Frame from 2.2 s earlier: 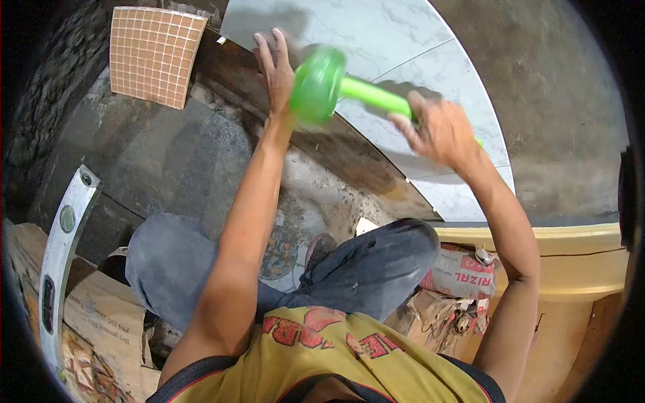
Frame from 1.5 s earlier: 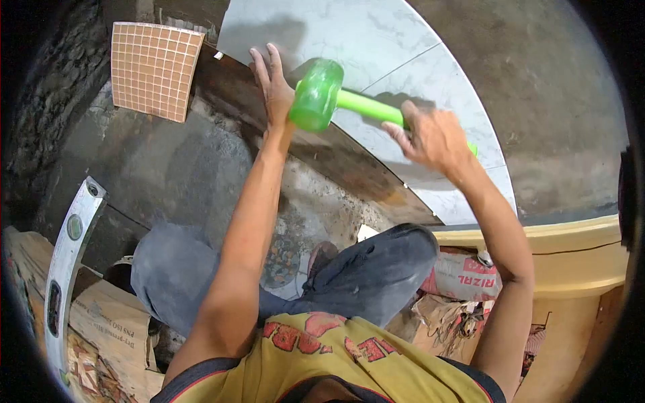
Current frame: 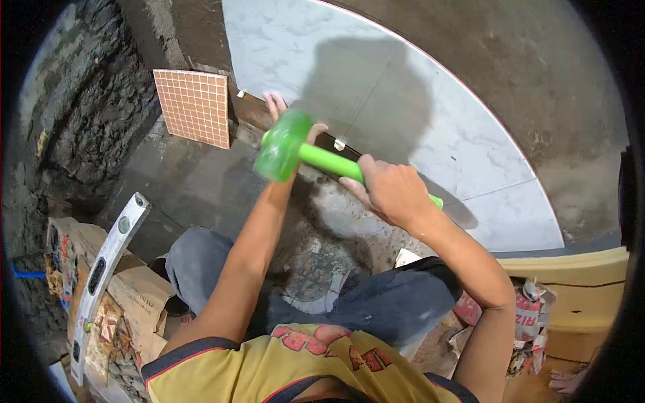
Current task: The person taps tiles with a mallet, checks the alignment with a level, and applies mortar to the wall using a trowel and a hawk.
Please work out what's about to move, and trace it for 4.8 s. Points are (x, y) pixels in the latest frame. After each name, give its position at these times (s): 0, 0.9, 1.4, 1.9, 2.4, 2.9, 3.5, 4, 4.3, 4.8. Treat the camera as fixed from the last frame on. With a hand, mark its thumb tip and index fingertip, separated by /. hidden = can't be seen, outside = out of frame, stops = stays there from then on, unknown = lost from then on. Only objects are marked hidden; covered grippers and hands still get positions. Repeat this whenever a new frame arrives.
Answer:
green rubber mallet: (314, 156) (297, 128) (285, 101) (266, 88) (266, 122) (293, 133) (382, 253) (314, 171) (311, 160) (312, 227)
left hand: (325, 123)/(288, 94) (314, 103)/(286, 91) (313, 102)/(291, 91) (312, 103)/(269, 85) (316, 104)/(273, 87) (325, 113)/(286, 92) (346, 126)/(294, 86) (329, 75)/(261, 36) (326, 77)/(261, 40) (145, 146)/(146, 124)
right hand: (346, 182)/(372, 173) (341, 152)/(370, 144) (318, 124)/(347, 115) (299, 103)/(330, 94) (307, 140)/(333, 124) (342, 159)/(368, 145) (420, 257)/(420, 247) (345, 189)/(348, 177) (345, 179)/(348, 169) (361, 218)/(356, 211)

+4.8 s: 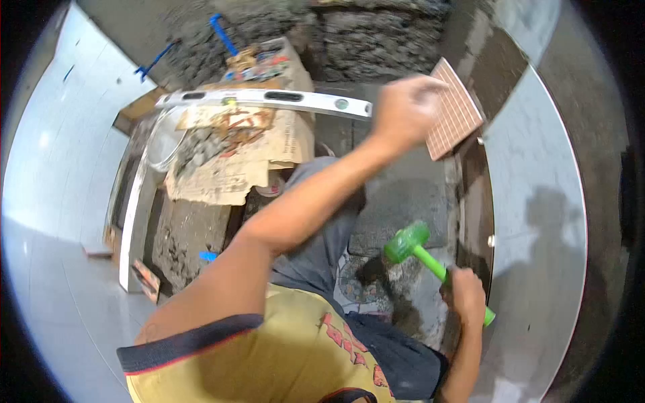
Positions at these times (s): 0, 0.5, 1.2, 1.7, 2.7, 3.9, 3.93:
green rubber mallet: (423, 256) (427, 269) (423, 273) (431, 290) (419, 300) (397, 320) (397, 319)
silver spirit level: (237, 98) (250, 97) outside outside (376, 54) (490, 299) (491, 299)
left hand: (431, 94)/(442, 87) (242, 105)/(252, 83) unknown
right hand: (448, 290)/(452, 283) (449, 310)/(455, 301) (441, 309)/(445, 301) (447, 322)/(448, 316) (430, 325)/(430, 327) (394, 341)/(394, 340) (394, 340)/(394, 340)

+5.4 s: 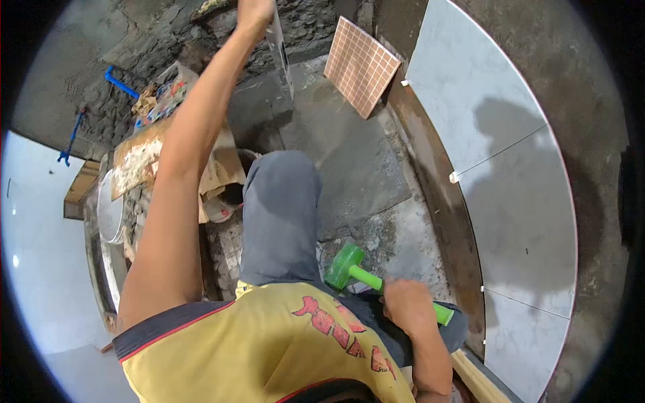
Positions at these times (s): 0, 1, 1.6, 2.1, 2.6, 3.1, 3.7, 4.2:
green rubber mallet: (363, 276) (363, 250) (424, 99) (412, 87) (418, 82) (414, 80) (421, 64) (405, 57)
silver spirit level: (276, 35) (339, 6) (327, 27) stops
left hand: outside (354, 4)/outside (466, 133)/(446, 107) (466, 139)/(448, 98) (465, 134)/(450, 104) (465, 128)/(444, 93) (470, 128)/(443, 89) (470, 129)/(450, 87)
right hand: (392, 296)/(393, 293) (388, 280)/(395, 271) (447, 133)/(464, 125) (435, 105)/(449, 93) (438, 103)/(453, 92) (435, 97)/(452, 88) (441, 78)/(459, 73) (430, 72)/(449, 66)

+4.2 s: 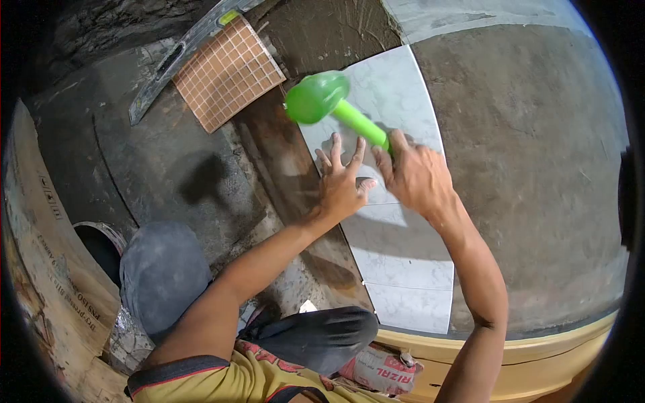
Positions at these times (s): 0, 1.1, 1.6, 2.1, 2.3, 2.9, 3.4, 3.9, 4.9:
green rubber mallet: (346, 113) (361, 121) (340, 160) (375, 188) (398, 181) (375, 186) (371, 159) (371, 134) (381, 115)
left hand: (371, 182)/(361, 139) (354, 170)/(335, 130) (346, 168)/(328, 135) (350, 172)/(342, 141) (356, 176)/(337, 136) (368, 181)/(363, 141) (374, 179)/(351, 139) (373, 175)/(350, 130) (372, 177)/(348, 124)
right hand: (380, 151)/(397, 147) (396, 148)/(408, 143) (367, 197)/(384, 194) (393, 225)/(410, 227) (411, 218)/(426, 220) (396, 226)/(414, 222) (388, 205)/(404, 205) (390, 175)/(408, 173) (400, 157)/(413, 159)

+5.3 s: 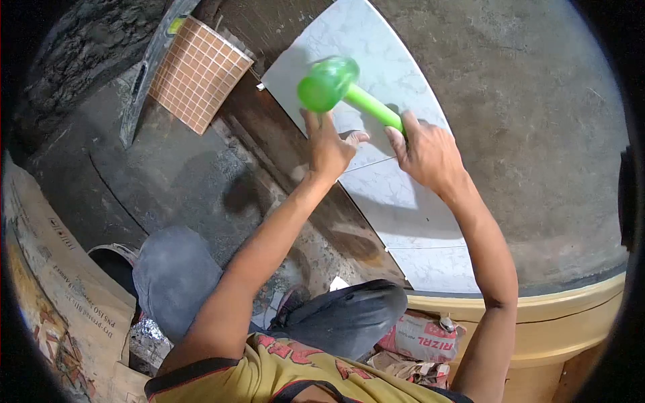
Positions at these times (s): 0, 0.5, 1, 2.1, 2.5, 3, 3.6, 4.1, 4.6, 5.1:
green rubber mallet: (356, 97) (368, 107) (383, 110) (361, 105) (340, 123) (339, 109) (343, 104) (360, 130) (371, 117) (340, 120)
left hand: (365, 134)/(332, 100) (368, 139)/(344, 99) (367, 128)/(329, 93) (359, 131)/(328, 101) (370, 134)/(332, 94) (367, 136)/(338, 89) (363, 131)/(332, 95) (364, 133)/(342, 106) (370, 135)/(338, 109) (351, 138)/(319, 117)
right hand: (389, 131)/(406, 127) (396, 149)/(416, 149) (410, 150)/(424, 149) (392, 153)/(409, 151) (382, 162)/(401, 152) (379, 151)/(399, 144) (382, 151)/(398, 141) (388, 175)/(406, 172) (394, 157)/(411, 154) (367, 147)/(388, 144)

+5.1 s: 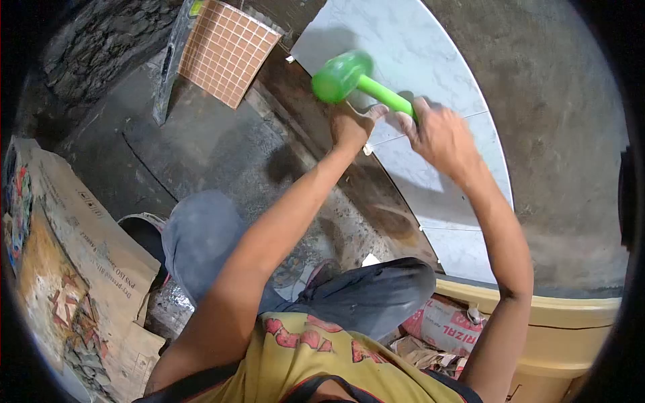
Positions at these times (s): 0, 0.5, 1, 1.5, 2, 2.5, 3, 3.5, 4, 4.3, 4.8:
green rubber mallet: (368, 87) (368, 88) (361, 112) (352, 97) (369, 67) (337, 82) (343, 49) (374, 67) (385, 84) (403, 87) (377, 108)
left hand: (384, 108)/(351, 87) (386, 106)/(357, 87) (383, 109)/(362, 96) (386, 110)/(346, 84) (387, 107)/(340, 75) (390, 105)/(338, 73) (389, 106)/(347, 72) (387, 101)/(349, 76) (388, 104)/(357, 72) (380, 116)/(343, 77) (374, 126)/(334, 92)
right hand: (397, 114)/(419, 112) (400, 122)/(423, 118) (409, 140)/(429, 138) (396, 126)/(421, 124) (402, 99)/(425, 101) (383, 117)/(406, 107) (388, 88)/(415, 85) (404, 98)/(429, 95) (417, 124)/(436, 124) (429, 131)/(444, 135) (407, 143)/(426, 142)

